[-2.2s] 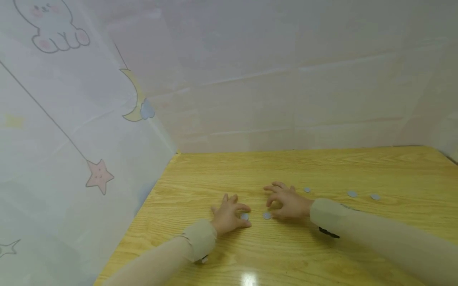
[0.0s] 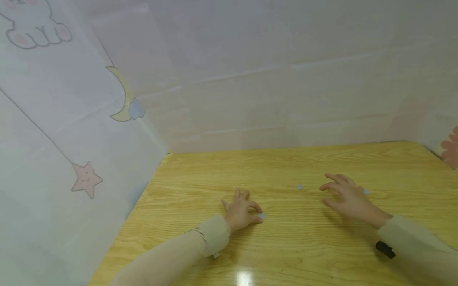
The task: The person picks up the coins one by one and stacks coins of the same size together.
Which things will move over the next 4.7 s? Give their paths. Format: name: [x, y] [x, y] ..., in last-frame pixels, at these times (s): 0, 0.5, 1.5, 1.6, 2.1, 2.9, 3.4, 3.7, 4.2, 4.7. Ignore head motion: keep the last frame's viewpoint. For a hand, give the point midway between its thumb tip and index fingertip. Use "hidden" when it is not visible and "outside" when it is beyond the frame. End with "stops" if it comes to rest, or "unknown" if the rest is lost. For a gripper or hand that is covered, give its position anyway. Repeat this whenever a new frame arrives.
medium silver coin: [344, 190] [344, 190] [344, 190] [344, 190] [344, 190] [343, 191] [341, 188] [339, 187] [333, 187] [324, 187]
right hand: [327, 197] [342, 196] [355, 191] [354, 191] [350, 190] [349, 192] [348, 191] [346, 189] [338, 188] [330, 190]

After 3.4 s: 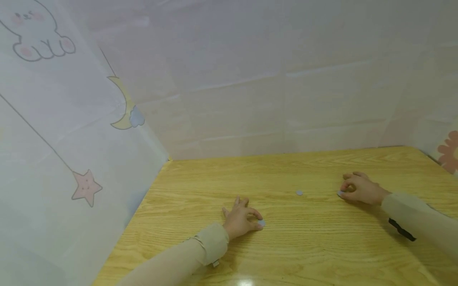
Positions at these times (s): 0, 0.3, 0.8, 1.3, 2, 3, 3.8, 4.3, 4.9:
medium silver coin: [339, 193] [337, 191] [331, 192] [322, 192] [313, 195] [298, 200] [288, 202] [283, 204] [275, 211]
right hand: [346, 195] [344, 193] [336, 193] [328, 195] [320, 199] [304, 203] [294, 204] [288, 206] [280, 213]

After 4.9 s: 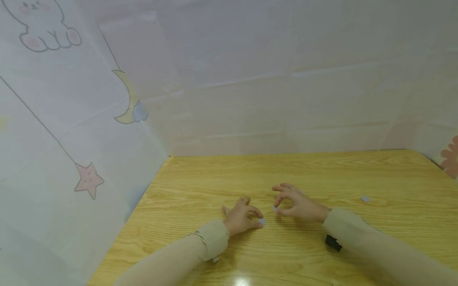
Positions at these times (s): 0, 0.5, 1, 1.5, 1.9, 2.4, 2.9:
medium silver coin: [276, 210] [268, 220] [263, 220] stops
right hand: [281, 212] [275, 223] [270, 224] [273, 223] [272, 224] [271, 224] [275, 220]

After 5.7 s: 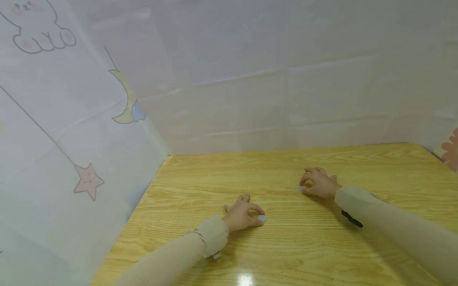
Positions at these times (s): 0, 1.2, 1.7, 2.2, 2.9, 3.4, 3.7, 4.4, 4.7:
small silver coin: [301, 188] [299, 191] [298, 194] [294, 202] [288, 214] [286, 219] stops
right hand: [305, 190] [305, 194] [304, 197] [299, 205] [293, 217] [292, 221] [293, 223] [296, 219] [302, 216]

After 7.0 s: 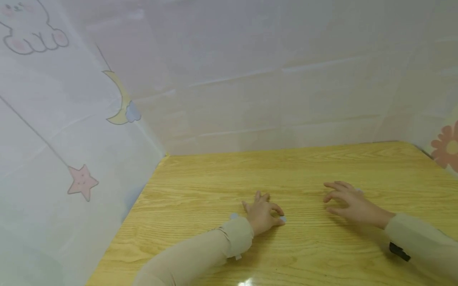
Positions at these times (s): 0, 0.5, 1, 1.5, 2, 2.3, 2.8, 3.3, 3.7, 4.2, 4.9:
small silver coin: [359, 191] [359, 191] [359, 191] [359, 191] [359, 191] [358, 191] [357, 191] [358, 191] [357, 193] [349, 195] [342, 196]
right hand: [331, 209] [339, 204] [347, 198] [356, 195] [363, 192] [363, 191] [363, 192] [366, 194] [364, 195] [356, 198] [349, 199]

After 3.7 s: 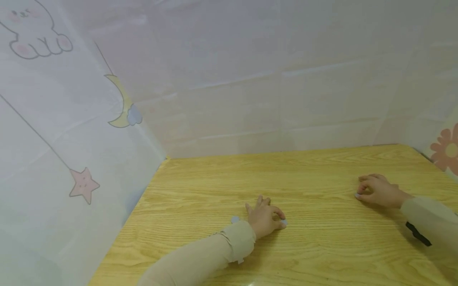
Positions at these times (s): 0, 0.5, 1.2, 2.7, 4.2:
small silver coin: [357, 195] [350, 197] [343, 198] [322, 203] [299, 216]
right hand: [364, 198] [356, 200] [349, 202] [328, 206] [306, 220]

